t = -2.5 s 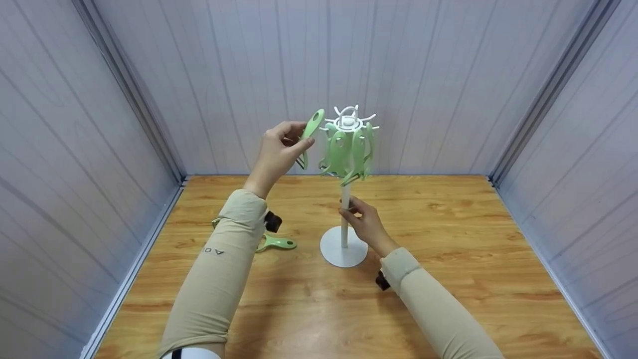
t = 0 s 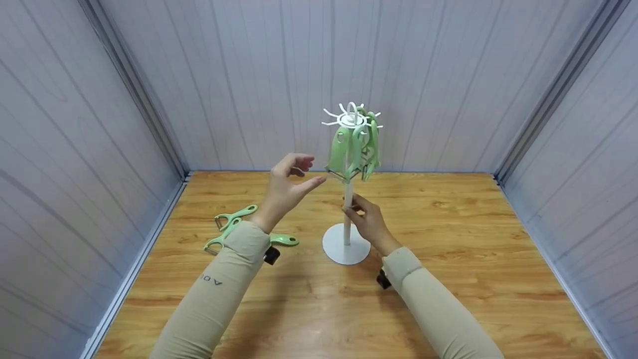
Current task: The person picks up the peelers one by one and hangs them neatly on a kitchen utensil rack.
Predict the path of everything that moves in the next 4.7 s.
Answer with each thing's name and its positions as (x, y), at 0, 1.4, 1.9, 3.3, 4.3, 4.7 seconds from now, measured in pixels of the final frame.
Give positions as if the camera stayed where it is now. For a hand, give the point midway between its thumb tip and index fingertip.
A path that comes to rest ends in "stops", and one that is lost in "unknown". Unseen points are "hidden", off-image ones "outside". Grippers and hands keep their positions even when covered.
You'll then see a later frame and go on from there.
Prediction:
left hand: (316, 167) (296, 219) (291, 226) (283, 231) (284, 243) (292, 235)

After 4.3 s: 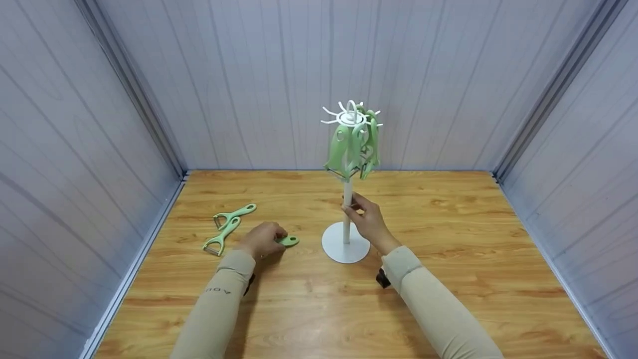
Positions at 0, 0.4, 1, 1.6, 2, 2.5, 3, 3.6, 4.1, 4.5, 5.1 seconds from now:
light green peeler: (283, 241) (289, 235) (292, 225) (293, 218) (295, 208) (299, 193) (301, 178) (304, 169) (306, 168) (306, 162) (308, 145)
left hand: (283, 242) (291, 234) (294, 224) (295, 214) (296, 204) (300, 190) (301, 176) (305, 167) (307, 165) (306, 159) (308, 141)

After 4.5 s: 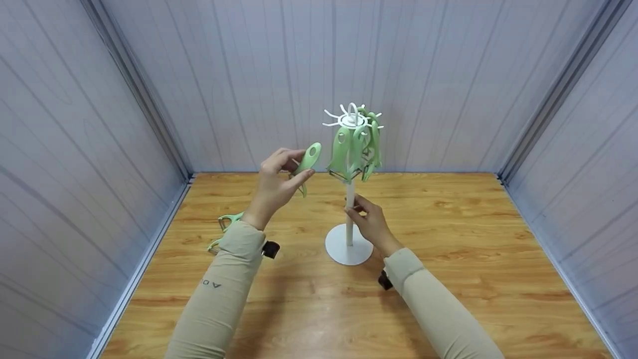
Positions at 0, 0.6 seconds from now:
light green peeler: (307, 164) (309, 147)
left hand: (309, 161) (310, 144)

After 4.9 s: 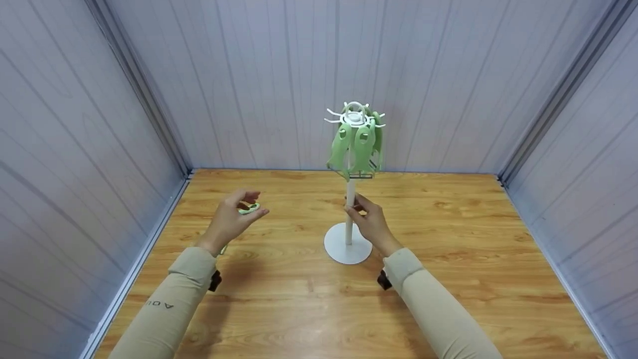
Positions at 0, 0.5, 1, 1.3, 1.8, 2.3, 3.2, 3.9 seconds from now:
left hand: (261, 201) (253, 214) (244, 221) (239, 221) (233, 219) (228, 221) (227, 232) (229, 240)

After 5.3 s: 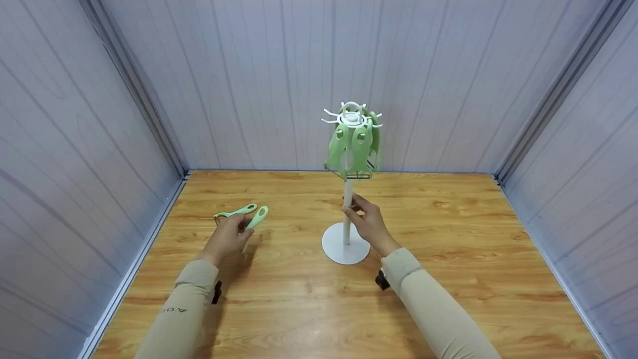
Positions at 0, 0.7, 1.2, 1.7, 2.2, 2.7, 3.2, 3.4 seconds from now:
light green peeler: (254, 220) (266, 211) (272, 203) (278, 195) (286, 184) (294, 169) (301, 153) (303, 145)
left hand: (251, 224) (265, 213) (271, 203) (276, 198) (284, 187) (293, 172) (300, 157) (301, 149)

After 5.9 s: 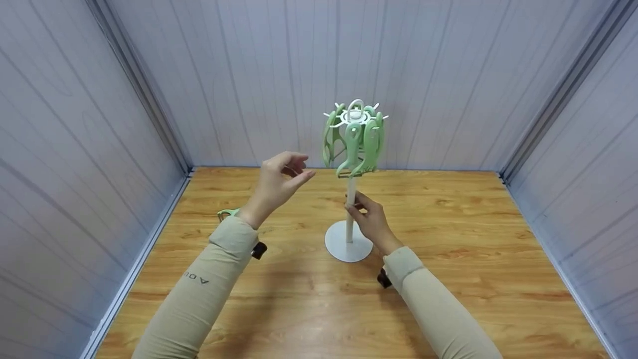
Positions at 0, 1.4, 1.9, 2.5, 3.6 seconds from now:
left hand: (308, 165) (259, 194) (255, 208) (249, 217) (234, 210)

